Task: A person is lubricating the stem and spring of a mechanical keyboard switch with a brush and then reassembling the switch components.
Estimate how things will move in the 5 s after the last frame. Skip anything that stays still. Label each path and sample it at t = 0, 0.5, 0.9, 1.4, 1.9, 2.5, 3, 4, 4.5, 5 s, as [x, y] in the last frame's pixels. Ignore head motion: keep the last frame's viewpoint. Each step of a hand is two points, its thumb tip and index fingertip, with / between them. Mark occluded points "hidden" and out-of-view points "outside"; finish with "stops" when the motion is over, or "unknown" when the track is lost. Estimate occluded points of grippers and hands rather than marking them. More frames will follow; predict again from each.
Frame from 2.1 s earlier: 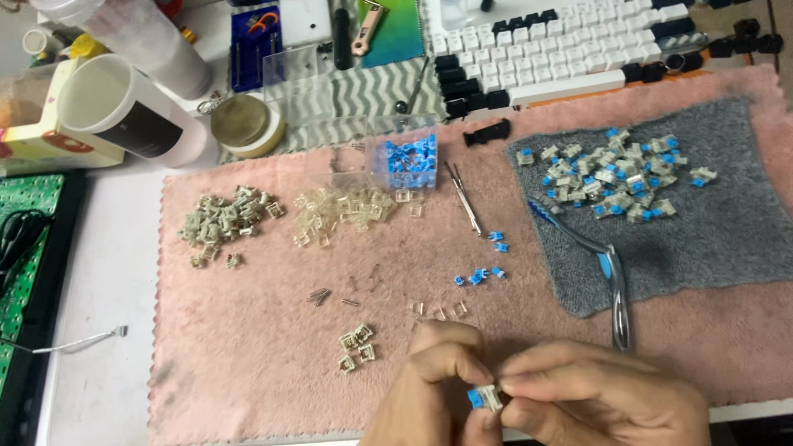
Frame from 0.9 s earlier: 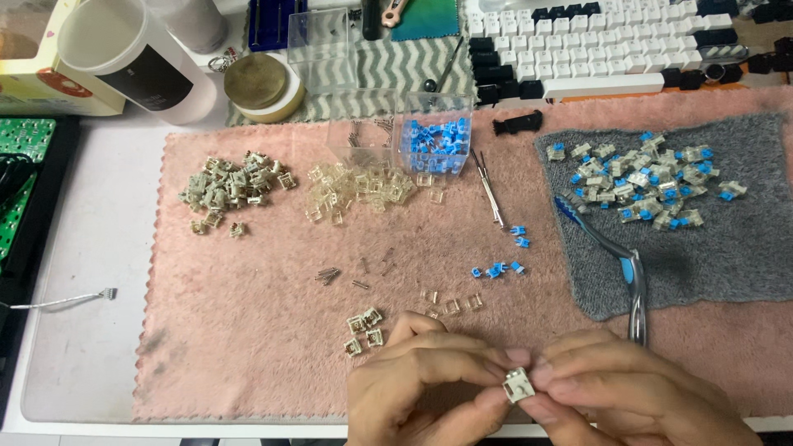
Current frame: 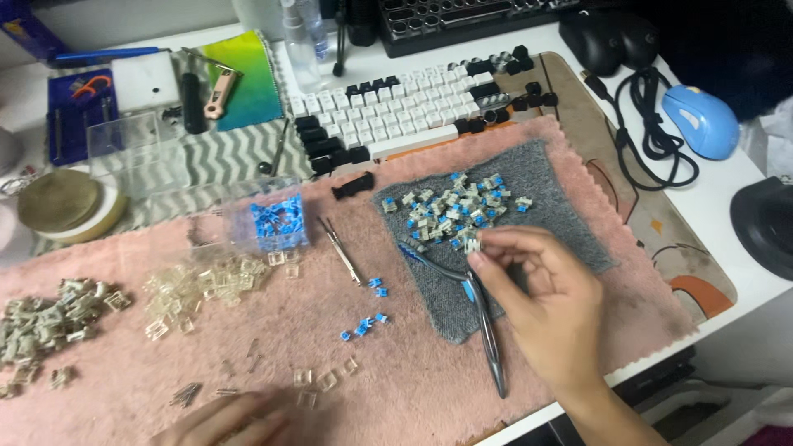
assembled switch with blue stem: [472, 244] [458, 263] stops
beige switch bottom housing: [242, 424] [242, 424] [242, 424] [242, 424] [241, 415] outside outside stops
clear switch top housing: [347, 367] [347, 367] [347, 367] [347, 367] [347, 367] [347, 367] [347, 367] [328, 430] outside outside
left hand: [269, 438]/[289, 415] [218, 425]/[214, 418] outside/[145, 433] outside outside outside outside outside outside outside
right hand: [477, 261]/[484, 239] [494, 246]/[499, 240] [330, 393]/[322, 383] [221, 443]/[202, 436] [214, 429]/[205, 426] [306, 356]/[301, 357] [346, 387]/[325, 357] outside/[333, 421] [354, 342]/[344, 325] [355, 339]/[350, 321]

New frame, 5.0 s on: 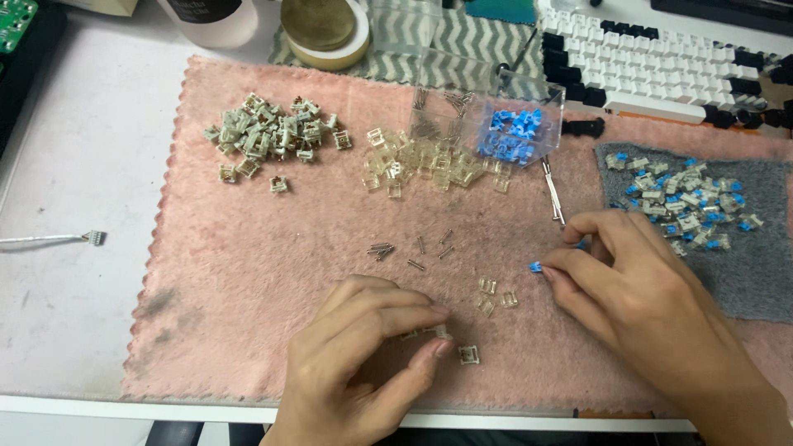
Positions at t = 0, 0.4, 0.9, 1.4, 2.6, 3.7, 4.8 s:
clear switch top housing: [441, 331] [466, 335] [481, 353] [483, 360] [404, 294] [408, 305] [394, 283]
blue switch stem: [535, 266] [514, 316] [499, 353] [487, 361] [385, 294] [388, 301] [407, 263]
small metal spring: hidden hidden hidden hidden [422, 260] [431, 299] hidden
left hand: [447, 342]/[444, 320] [470, 355]/[465, 321] [497, 379]/[486, 334] [496, 389]/[494, 343] [396, 308]/[392, 280] [395, 326]/[377, 317] [366, 296]/[361, 273]
right hand: [552, 276]/[552, 257] [539, 333]/[528, 312] [517, 354]/[515, 357] [494, 381]/[509, 360] [434, 270]/[431, 259] [465, 331]/[456, 308] [479, 258]/[455, 253]

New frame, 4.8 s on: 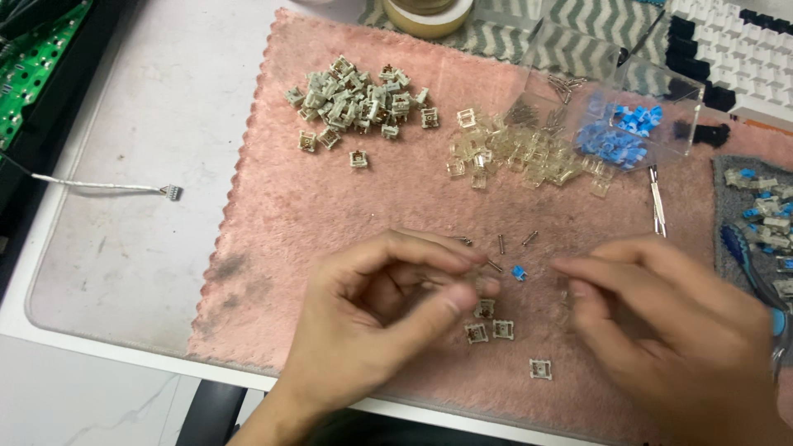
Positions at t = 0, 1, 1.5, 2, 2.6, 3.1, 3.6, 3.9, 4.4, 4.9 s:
beige switch bottom housing: [540, 369] [540, 369] [540, 369] [540, 369] [540, 369] [540, 369] [540, 369] [540, 369] [542, 361] [528, 306]
clear switch top housing: [483, 286] [485, 293] [490, 306] [494, 312] [485, 307] stops
blue switch stem: [519, 273] [512, 296] [491, 307] [496, 313] [481, 309] [483, 311] [490, 304] [495, 305] [509, 314] [503, 314]
left hand: [467, 302]/[463, 275] [479, 327]/[476, 253] [482, 332]/[479, 261] [482, 340]/[485, 263] [480, 343]/[481, 259] [478, 344]/[480, 259] [479, 337]/[478, 259] [482, 334]/[480, 261] [486, 341]/[483, 269] [482, 335]/[483, 275]
right hand: [584, 273]/[558, 264] [560, 334]/[537, 281] [530, 358]/[506, 314] [549, 342]/[519, 309] [535, 369]/[517, 319] [562, 376]/[524, 308] [548, 399]/[552, 380] [566, 417]/[591, 438] [559, 394]/[553, 370] [539, 323]/[539, 300]

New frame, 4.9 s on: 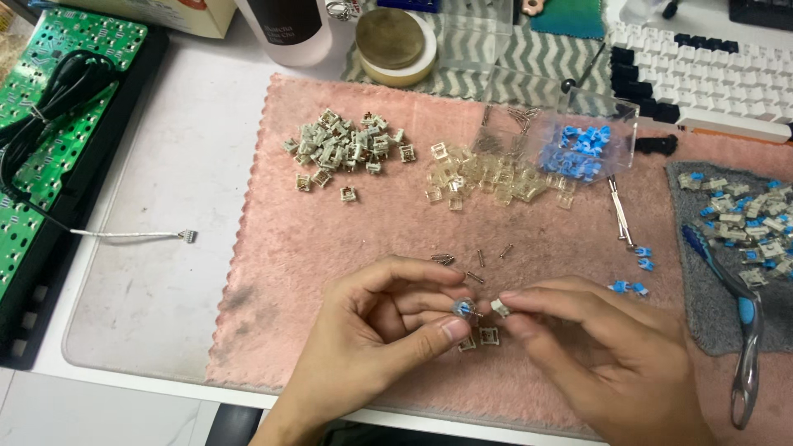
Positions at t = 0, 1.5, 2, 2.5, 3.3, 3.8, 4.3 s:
beige switch bottom housing: [499, 307] [498, 317] [495, 319] [491, 320] [487, 329] [485, 332] [498, 334]
clear switch top housing: [462, 308] [464, 314] [465, 314] [468, 315] [476, 326] [475, 326] [492, 335]
blue switch stem: [462, 308] [459, 314] [460, 314] [464, 316] [472, 325] [470, 324] [489, 333]
left hand: [459, 335]/[457, 283] [471, 334]/[462, 289] [471, 336]/[464, 290] [473, 339]/[469, 300] [471, 346]/[470, 328] [473, 344]/[466, 328] [486, 354]/[489, 337]
right hand: [510, 322]/[507, 301] [497, 342]/[498, 305] [493, 344]/[499, 310] [488, 338]/[495, 316] [495, 342]/[503, 332] [497, 345]/[498, 334] [510, 356]/[509, 347]

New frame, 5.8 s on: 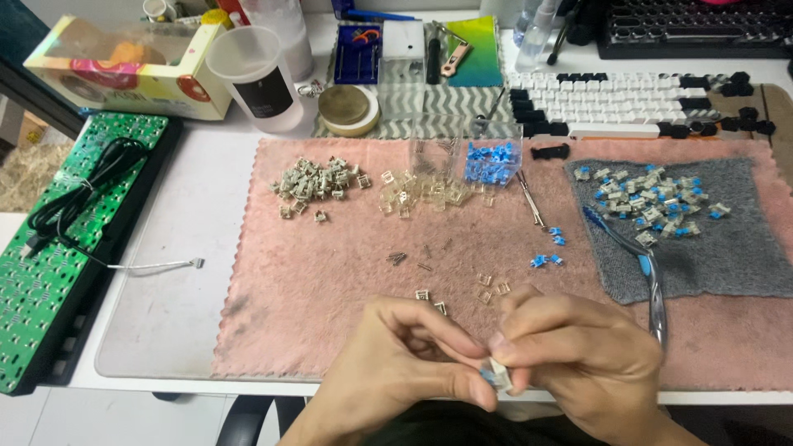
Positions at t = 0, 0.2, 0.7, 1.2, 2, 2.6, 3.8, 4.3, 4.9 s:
beige switch bottom housing: [501, 373] [513, 379] [519, 337] [515, 326] [510, 325] [507, 325] [510, 324] [508, 319] [505, 314]
clear switch top housing: [491, 375] [502, 378] [508, 335] [505, 323] [506, 318] [505, 317] [510, 317] [506, 312] [503, 306]
blue switch stem: [488, 375] [502, 380] [507, 337] [502, 323] [505, 317] [505, 316] hidden [503, 309] [502, 302]
left hand: [484, 402]/[473, 361] [493, 393]/[490, 357] [506, 360]/[504, 326] [496, 333]/[494, 316] [491, 303]/[502, 297] [488, 311]/[499, 299] [499, 316]/[506, 300] [494, 308]/[499, 307] [493, 307]/[493, 304]
right hand: [517, 372]/[503, 359] [524, 378]/[517, 365] [527, 338]/[523, 325] [522, 336]/[521, 317] [555, 349]/[526, 346] [519, 348]/[513, 314] [540, 338]/[518, 321] [520, 342]/[514, 314] [515, 332]/[513, 308]

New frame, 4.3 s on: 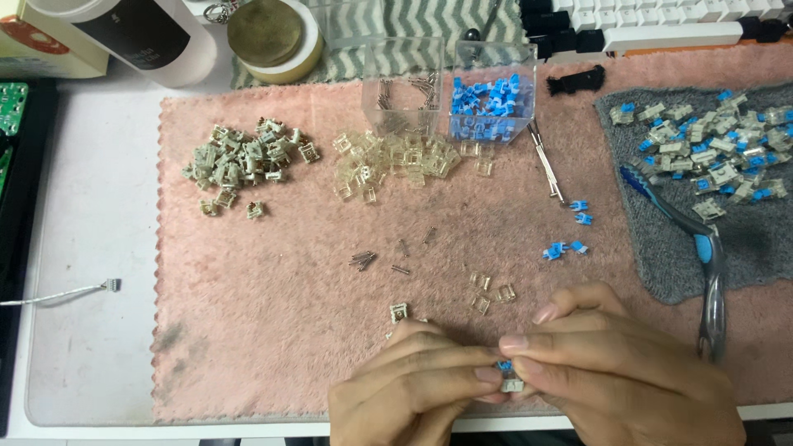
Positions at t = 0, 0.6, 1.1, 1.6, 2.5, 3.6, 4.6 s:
beige switch bottom housing: [512, 384] [507, 375] [505, 380] [508, 383] [510, 382] [512, 377] [643, 215]
left hand: [489, 388]/[498, 381] [488, 386]/[488, 373] [480, 383]/[477, 364] [473, 386]/[486, 378] [478, 384]/[488, 370] [494, 403]/[490, 358] [453, 350]/[448, 334]
right hand: [528, 397]/[521, 364] [522, 384]/[518, 356] [520, 386]/[510, 353] [525, 387]/[512, 356] [505, 384]/[521, 348] [524, 388]/[522, 361] [642, 235]/[646, 221]

